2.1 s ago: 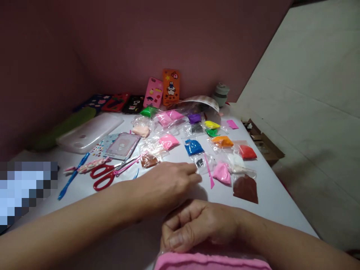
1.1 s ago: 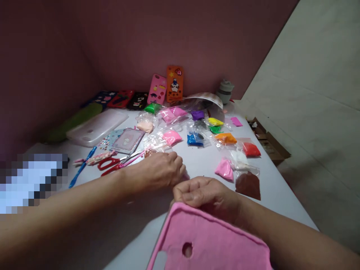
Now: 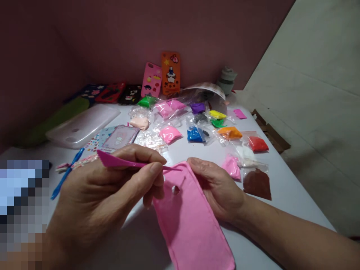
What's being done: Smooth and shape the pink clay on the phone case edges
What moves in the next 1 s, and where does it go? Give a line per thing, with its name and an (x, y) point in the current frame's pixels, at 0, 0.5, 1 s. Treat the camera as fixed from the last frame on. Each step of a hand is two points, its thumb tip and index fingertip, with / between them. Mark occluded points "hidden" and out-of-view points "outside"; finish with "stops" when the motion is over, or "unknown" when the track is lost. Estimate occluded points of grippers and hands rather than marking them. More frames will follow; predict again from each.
pink plastic sculpting tool: (138, 165) (146, 172) (149, 175)
left hand: (154, 167)/(164, 172) (167, 172)/(173, 186) (169, 172)/(178, 182)

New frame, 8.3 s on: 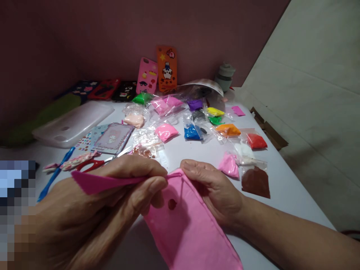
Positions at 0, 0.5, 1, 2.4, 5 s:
pink clay-covered phone case: (191, 227) (192, 227) (189, 228) (181, 238) (191, 231)
right hand: (183, 169)/(190, 178) (183, 170)/(193, 178) (180, 170)/(192, 178) (173, 179)/(186, 191) (178, 171)/(191, 184)

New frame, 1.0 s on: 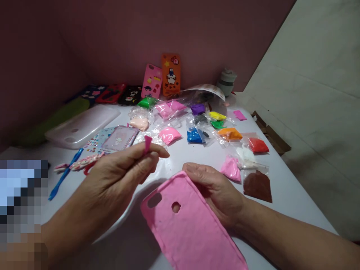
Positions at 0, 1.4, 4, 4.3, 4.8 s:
pink clay-covered phone case: (193, 227) (185, 236) (194, 231) stops
pink plastic sculpting tool: hidden hidden (114, 195) (129, 194) (134, 192)
right hand: (184, 172)/(196, 180) (178, 180)/(190, 192) (182, 173)/(194, 185) stops

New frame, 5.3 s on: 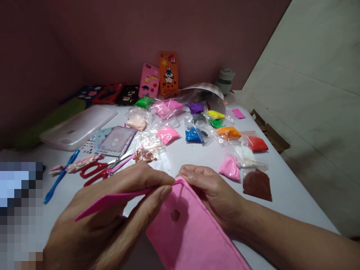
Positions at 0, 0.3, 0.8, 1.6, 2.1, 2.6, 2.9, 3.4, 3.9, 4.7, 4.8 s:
pink clay-covered phone case: (193, 231) (192, 232) (193, 231) (193, 232) (189, 230) (185, 230) (180, 228) (181, 227) (179, 228) (175, 226) (174, 227)
pink plastic sculpting tool: (127, 196) (128, 196) (126, 196) (125, 193) (144, 178) (156, 168) (162, 163) (163, 163) (165, 166) stops

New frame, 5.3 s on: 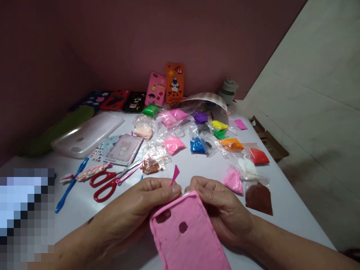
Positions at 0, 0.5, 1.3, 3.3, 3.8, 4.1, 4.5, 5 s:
pink clay-covered phone case: (188, 235) (180, 233) (187, 255) (188, 228) (189, 229) (188, 228) (188, 223) (191, 226)
pink plastic sculpting tool: (174, 177) (155, 159) (134, 193) (151, 211) (153, 199) (154, 193) (156, 186) (165, 177)
left hand: (185, 186)/(175, 207) (165, 169)/(165, 174) (147, 179)/(160, 179) (173, 212)/(185, 212) unknown
right hand: (195, 189)/(201, 201) (199, 171)/(204, 182) (194, 185)/(206, 193) (200, 182)/(209, 192) (196, 190)/(199, 190) (197, 188)/(199, 191) (206, 179)/(210, 195) (208, 178)/(215, 197)

